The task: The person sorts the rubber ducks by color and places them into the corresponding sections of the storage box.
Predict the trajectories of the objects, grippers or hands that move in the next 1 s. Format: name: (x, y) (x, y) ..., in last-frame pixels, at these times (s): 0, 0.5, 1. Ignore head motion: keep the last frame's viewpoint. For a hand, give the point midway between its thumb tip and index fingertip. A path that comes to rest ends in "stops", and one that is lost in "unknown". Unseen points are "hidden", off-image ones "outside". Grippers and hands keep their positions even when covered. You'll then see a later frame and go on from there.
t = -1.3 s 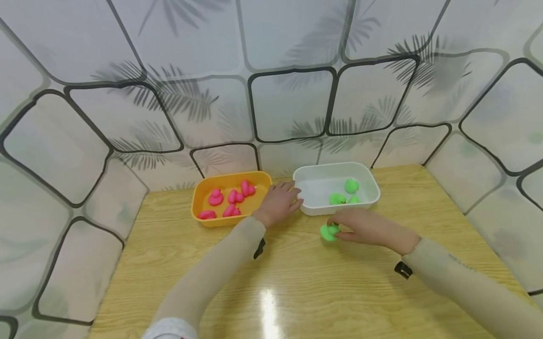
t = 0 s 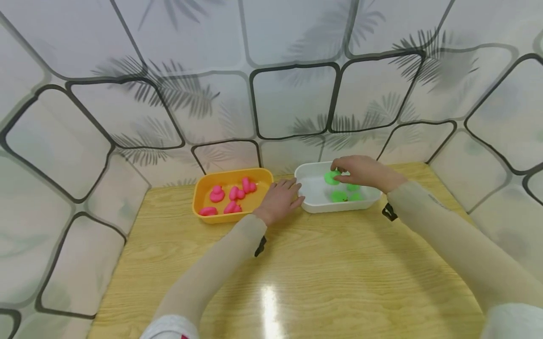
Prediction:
green rubber duck: (332, 178) (332, 173) (328, 189)

